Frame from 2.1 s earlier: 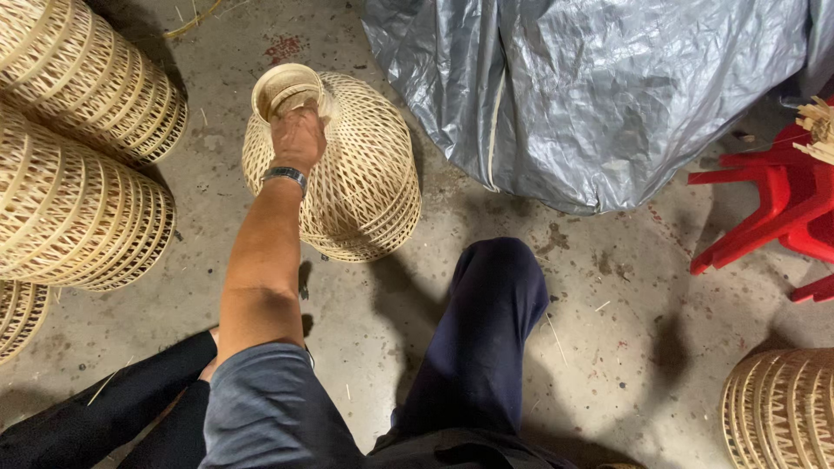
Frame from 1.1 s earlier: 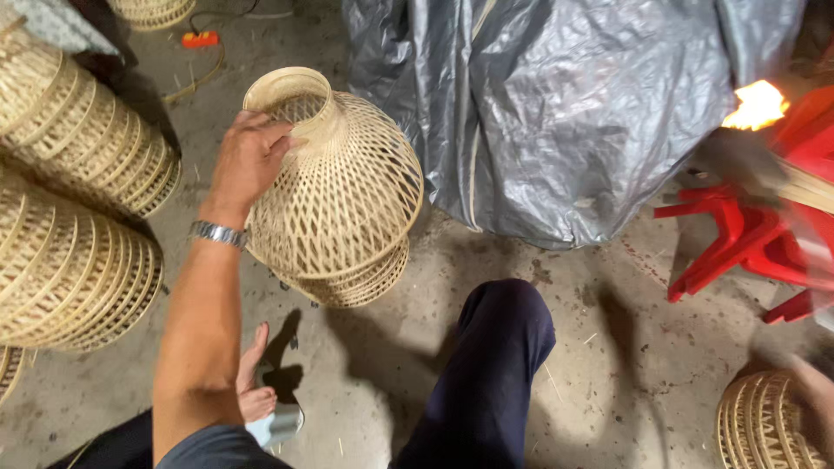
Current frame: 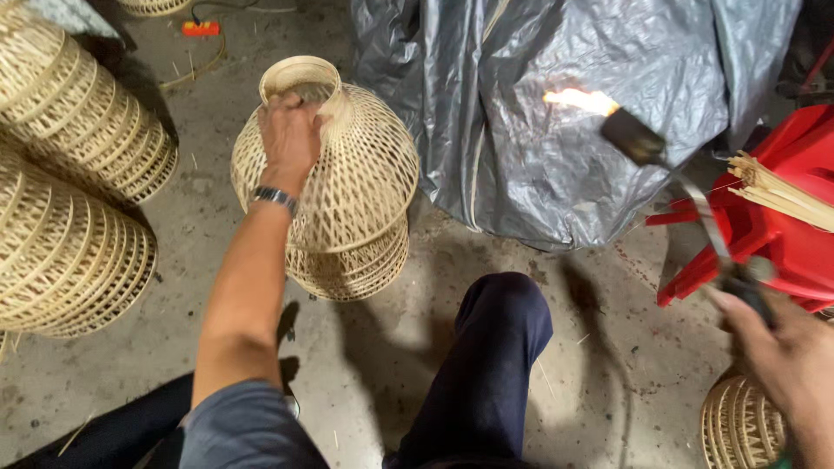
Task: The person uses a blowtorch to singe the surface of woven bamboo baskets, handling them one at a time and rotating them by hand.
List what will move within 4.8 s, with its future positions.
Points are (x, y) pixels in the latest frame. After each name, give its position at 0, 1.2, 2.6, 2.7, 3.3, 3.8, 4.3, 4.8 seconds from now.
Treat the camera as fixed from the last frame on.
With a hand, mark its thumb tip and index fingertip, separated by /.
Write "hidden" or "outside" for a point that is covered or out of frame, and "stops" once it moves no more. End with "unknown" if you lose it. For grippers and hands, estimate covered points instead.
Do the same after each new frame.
gas blowtorch: (697, 208) hidden outside outside outside outside outside outside
woven bamboo basket: (326, 159) (322, 176) hidden hidden hidden hidden hidden hidden
left hand: (322, 122)/(320, 106) (368, 190)/(362, 158) outside outside outside outside outside outside
right hand: (712, 301)/(716, 315) (793, 392)/(783, 399) outside outside outside outside outside outside

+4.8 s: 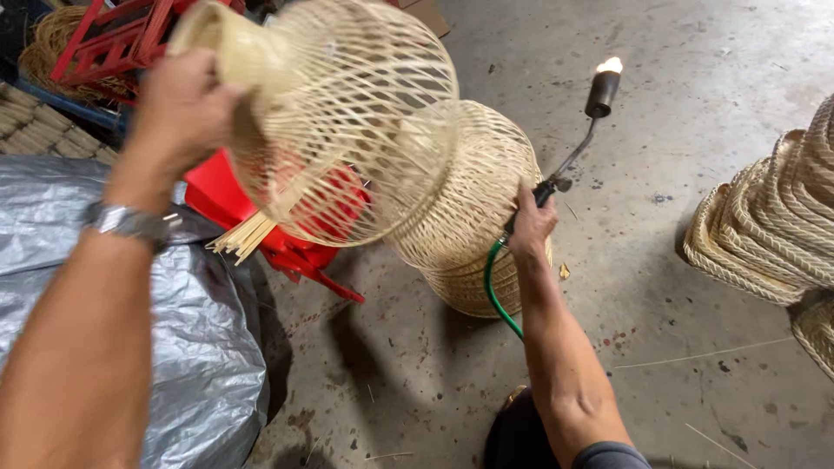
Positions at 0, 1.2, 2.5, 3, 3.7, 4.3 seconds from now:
gas blowtorch: (576, 150) (300, 409) (373, 371) (376, 337) (342, 389) (356, 382)
woven bamboo basket: (336, 124) (165, 305) (226, 334) (185, 327) (149, 351) (161, 338)
left hand: (246, 87)/(227, 85) (164, 391)/(178, 385) (182, 407)/(187, 387) (143, 411)/(144, 389) (106, 434)/(107, 409) (119, 431)/(125, 401)
right hand: (525, 181)/(528, 191) (376, 456)/(375, 422) (429, 416)/(438, 392) (433, 389)/(455, 384) (410, 430)/(420, 409) (416, 424)/(434, 414)

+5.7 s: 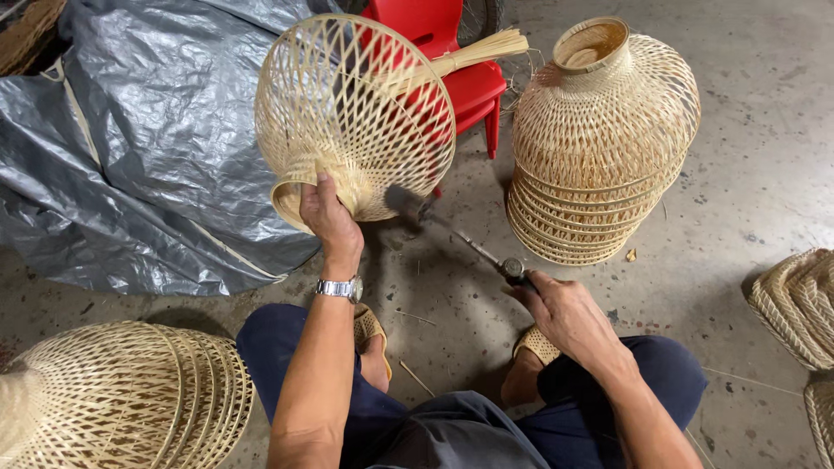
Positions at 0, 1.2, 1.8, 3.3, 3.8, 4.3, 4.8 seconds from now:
gas blowtorch: (467, 241) (477, 224) (495, 205) (484, 217) (447, 246) (500, 212) (489, 215)
woven bamboo basket: (352, 124) (339, 133) (335, 138) (331, 149) (343, 153) (324, 153) (321, 161)
left hand: (322, 174)/(320, 156) (290, 191)/(293, 181) (287, 197)/(281, 188) (295, 202)/(291, 187) (301, 206)/(303, 191) (312, 223)/(310, 208) (301, 223)/(293, 206)
right hand: (518, 293)/(526, 287) (526, 278)/(538, 279) (540, 265)/(553, 255) (515, 268)/(533, 261) (504, 298)/(527, 300) (534, 270)/(553, 271) (522, 263)/(543, 265)

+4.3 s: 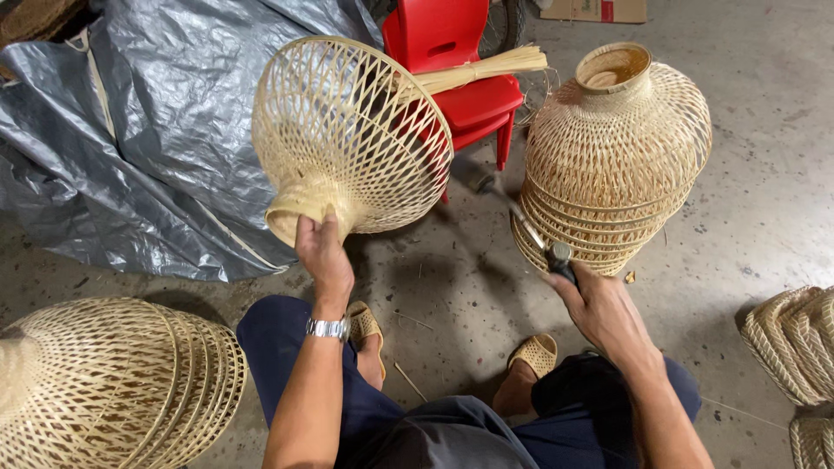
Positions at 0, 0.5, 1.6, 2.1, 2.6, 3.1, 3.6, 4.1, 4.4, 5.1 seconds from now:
gas blowtorch: (521, 218) (508, 220) (503, 222) (480, 243) (513, 216) (482, 237) (488, 229) (482, 230) (464, 229) (514, 195)
woven bamboo basket: (349, 141) (344, 148) (357, 158) (357, 147) (349, 163) (346, 141) (349, 146) (334, 160) (336, 153) (338, 142)
left hand: (330, 210)/(328, 194) (319, 209)/(311, 191) (333, 202)/(327, 183) (319, 200)/(314, 185) (322, 197)/(320, 190) (325, 207)/(311, 186) (319, 212)/(312, 187) (321, 219)/(316, 201) (347, 231)/(343, 218) (345, 236)/(338, 230)
right hand: (550, 278)/(568, 282) (538, 271)/(557, 275) (534, 278)/(555, 283) (536, 302)/(555, 300) (538, 272)/(556, 272) (523, 294)/(538, 281) (532, 294)/(550, 297) (523, 291)/(541, 284) (513, 290)/(525, 280) (551, 256)/(568, 259)

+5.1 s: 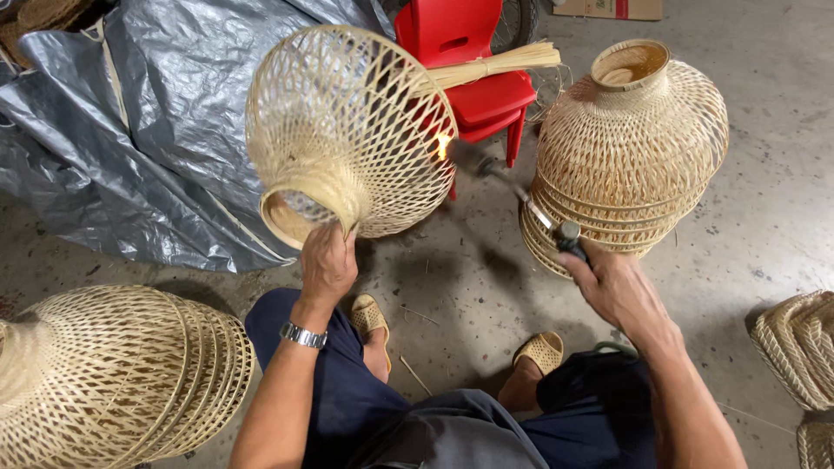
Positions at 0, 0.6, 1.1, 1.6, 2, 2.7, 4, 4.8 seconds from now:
gas blowtorch: (524, 195) (492, 196) (537, 155) (534, 108) (505, 146) (496, 180) (589, 174) (614, 187)
woven bamboo basket: (348, 138) (358, 145) (351, 148) (371, 150) (370, 152) (389, 147) (385, 252) (359, 209)
left hand: (352, 233)/(346, 227) (338, 231)/(354, 210) (321, 239)/(334, 222) (323, 246)/(344, 226) (338, 239)/(350, 220) (350, 195)/(344, 198) (300, 186)/(315, 175) (268, 178)/(277, 181)
right hand: (560, 258)/(577, 261) (551, 251)/(566, 241) (586, 198)/(609, 210) (582, 154)/(606, 150) (559, 188)/(580, 183) (551, 225)/(570, 212) (644, 204)/(663, 234) (667, 224)/(683, 263)

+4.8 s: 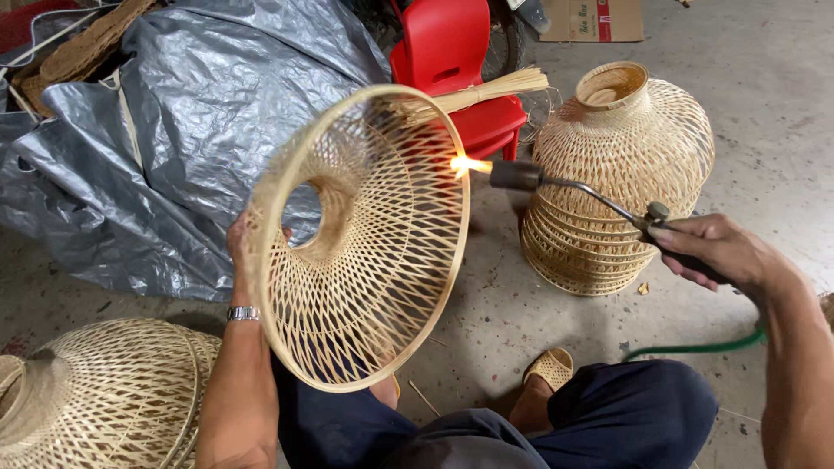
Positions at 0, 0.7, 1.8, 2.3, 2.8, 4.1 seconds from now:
gas blowtorch: (597, 197) (558, 201) (564, 176) (561, 185) (557, 215) (537, 220)
woven bamboo basket: (354, 234) (366, 238) (347, 261) (332, 244) (321, 184) (350, 175)
left hand: (265, 212)/(273, 214) (272, 207)/(281, 210) (246, 215)/(260, 223) (271, 243)/(285, 238) (263, 245)/(277, 230) (257, 211)/(269, 212)
right hand: (651, 229)/(671, 266) (616, 231)/(636, 254) (618, 200)/(644, 223) (609, 211)/(623, 234) (607, 240)/(615, 261) (598, 256)/(614, 277)

